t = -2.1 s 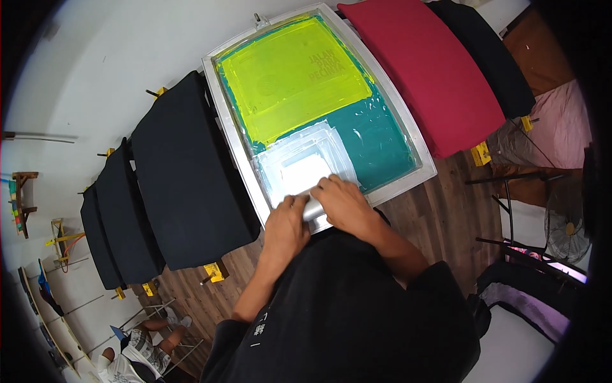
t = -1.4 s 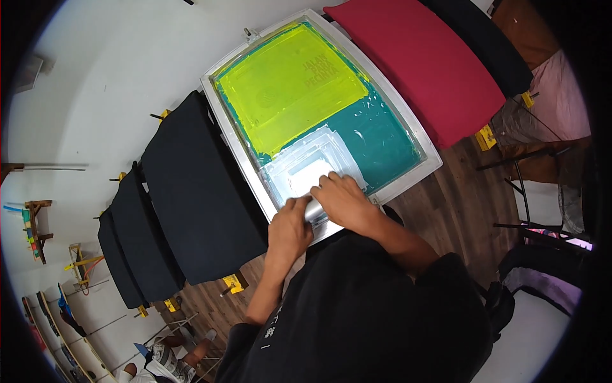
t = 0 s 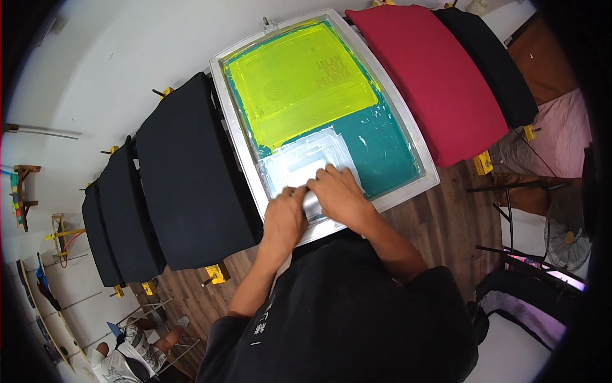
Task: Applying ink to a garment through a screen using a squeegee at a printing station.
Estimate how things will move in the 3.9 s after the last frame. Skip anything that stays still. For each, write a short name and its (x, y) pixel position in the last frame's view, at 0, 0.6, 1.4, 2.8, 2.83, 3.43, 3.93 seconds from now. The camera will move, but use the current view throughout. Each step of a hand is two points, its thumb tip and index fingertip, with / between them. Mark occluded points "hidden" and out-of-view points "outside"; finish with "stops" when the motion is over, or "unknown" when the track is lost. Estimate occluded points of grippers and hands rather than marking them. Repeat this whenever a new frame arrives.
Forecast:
squeegee with silver metal handle: (311, 201) (316, 220) (317, 220) (308, 193) (308, 193) (310, 197) (311, 198)
left hand: (296, 211)/(303, 190) (303, 236)/(309, 206) (305, 237)/(310, 207) (295, 213)/(302, 182) (296, 214)/(302, 183) (298, 217)/(303, 184) (299, 219)/(303, 187)
right hand: (327, 199)/(315, 187) (333, 219)/(320, 205) (335, 219)/(321, 205) (319, 192)/(312, 181) (319, 193)/(312, 182) stops

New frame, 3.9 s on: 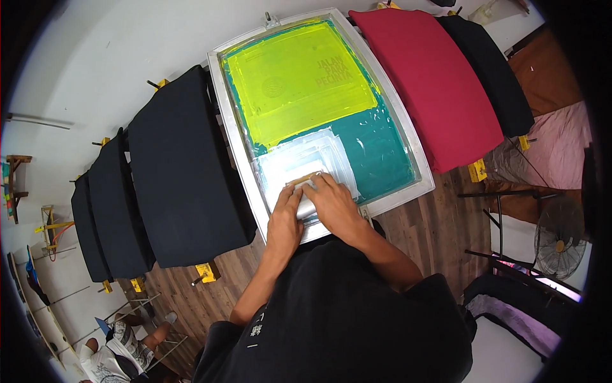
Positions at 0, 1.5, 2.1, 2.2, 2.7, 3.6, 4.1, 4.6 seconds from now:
squeegee with silver metal handle: (306, 199) (305, 206) (306, 209) (306, 210) (309, 216) (313, 220) (315, 224) (317, 224)
left hand: (293, 220)/(298, 188) (293, 227)/(299, 193) (291, 229)/(300, 196) (292, 230)/(300, 197) (298, 235)/(303, 203) (300, 241)/(306, 208) (301, 245)/(308, 212) (304, 243)/(311, 211)
right hand: (317, 197)/(310, 187) (318, 205)/(310, 192) (320, 210)/(311, 197) (320, 210)/(311, 196) (323, 214)/(313, 200) (327, 220)/(317, 206) (328, 224)/(320, 211) (332, 222)/(322, 211)

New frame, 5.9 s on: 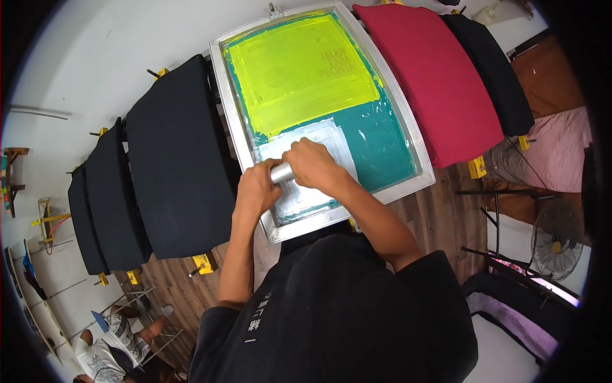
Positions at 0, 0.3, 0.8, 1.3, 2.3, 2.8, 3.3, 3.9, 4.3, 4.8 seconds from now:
squeegee with silver metal handle: (281, 173) (302, 216) (307, 148) (322, 197) (303, 160) (318, 196) (314, 199) (314, 167) (329, 199) (320, 193)
left hand: (273, 185)/(278, 164) (291, 227)/(296, 203) (294, 160)/(299, 146) (310, 208)/(312, 195) (292, 171)/(294, 155) (302, 207)/(305, 189) (301, 214)/(304, 190) (300, 178)/(303, 161) (314, 213)/(315, 195) (307, 209)/(309, 184)
right hand: (301, 169)/(291, 163) (317, 208)/(308, 203) (325, 150)/(313, 144) (336, 194)/(327, 185) (318, 155)/(309, 151) (332, 189)/(317, 183) (332, 198)/(316, 186) (330, 163)/(314, 153) (345, 197)/(325, 186) (339, 194)/(319, 179)

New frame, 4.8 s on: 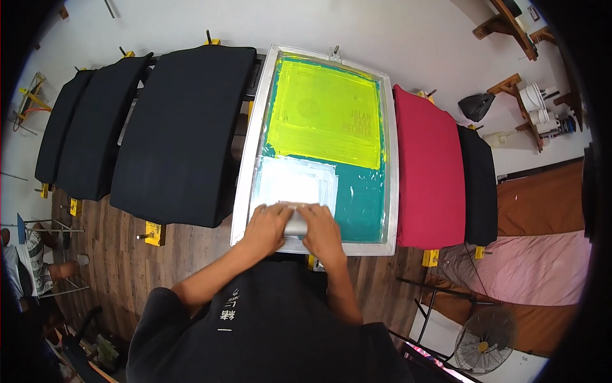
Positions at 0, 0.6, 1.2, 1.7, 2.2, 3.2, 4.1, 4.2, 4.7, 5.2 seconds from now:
squeegee with silver metal handle: (296, 222) (305, 194) (303, 213) (294, 209) (294, 205) (292, 213) (291, 187) (291, 183) (288, 229) (294, 234)
left hand: (278, 231)/(290, 210) (290, 196)/(299, 185) (286, 217)/(296, 203) (277, 214)/(294, 195) (276, 213)/(293, 194) (274, 219)/(292, 200) (277, 193)/(292, 178) (278, 188)/(292, 175) (274, 232)/(287, 218) (274, 240)/(291, 218)
right hand: (311, 230)/(301, 210) (318, 197)/(308, 184) (317, 216)/(307, 203) (309, 219)/(301, 201) (307, 211)/(300, 197) (304, 214)/(300, 204) (308, 190)/(300, 181) (307, 186)/(300, 179) (304, 231)/(298, 222) (308, 238)/(298, 220)

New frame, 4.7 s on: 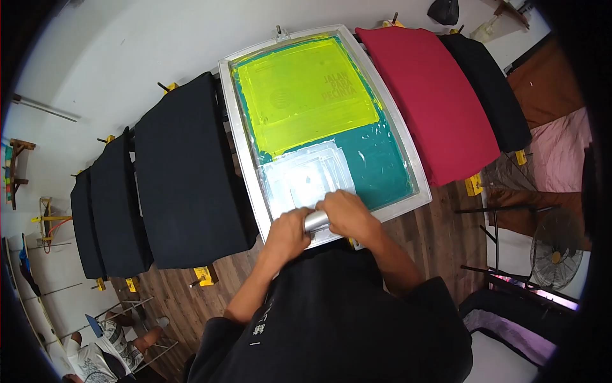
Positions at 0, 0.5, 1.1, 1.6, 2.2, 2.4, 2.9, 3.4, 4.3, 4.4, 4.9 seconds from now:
squeegee with silver metal handle: (317, 220) (324, 223) (304, 159) (324, 214) (294, 195) (307, 224) (318, 170) (327, 200) (313, 186) (320, 211) (300, 163)
left hand: (304, 230)/(311, 210) (309, 236)/(314, 209) (288, 173)/(295, 162) (306, 223)/(313, 211) (282, 206)/(287, 190) (294, 235)/(301, 218) (304, 182)/(309, 170) (309, 210)/(314, 199) (297, 196)/(302, 178) (305, 220)/(311, 199) (288, 178)/(291, 166)
right hand: (332, 216)/(323, 210) (339, 221)/(322, 208) (322, 163)/(310, 157) (338, 210)/(325, 204) (311, 195)/(302, 187) (324, 219)/(317, 214) (335, 172)/(322, 165) (343, 199)/(332, 194) (324, 181)/(313, 175) (335, 207)/(318, 196) (317, 168)/(307, 161)

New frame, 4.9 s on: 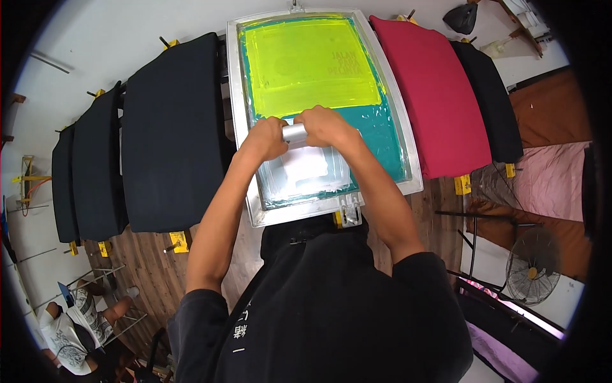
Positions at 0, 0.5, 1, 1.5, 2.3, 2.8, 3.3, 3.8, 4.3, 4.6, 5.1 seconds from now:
squeegee with silver metal handle: (294, 133) (312, 194) (314, 192) (305, 127) (323, 184) (305, 130) (319, 200) (314, 170) (307, 140) (313, 163) (307, 164)
left hand: (280, 146)/(284, 135) (295, 203)/(303, 183) (297, 201)/(306, 174) (288, 143)/(289, 135) (304, 192)/(309, 180) (291, 148)/(295, 137) (301, 210)/(311, 188) (298, 179)/(304, 161) (291, 153)/(296, 142) (295, 171)/(302, 154) (290, 176)/(295, 163)
right hand: (311, 140)/(301, 132) (329, 192)/(313, 178) (331, 192)/(315, 174) (321, 136)/(308, 128) (335, 185)/(326, 175) (324, 140)/(314, 134) (334, 199)/(321, 184) (332, 175)/(315, 155) (321, 144)/(312, 138) (330, 165)/(313, 149) (323, 167)/(308, 157)

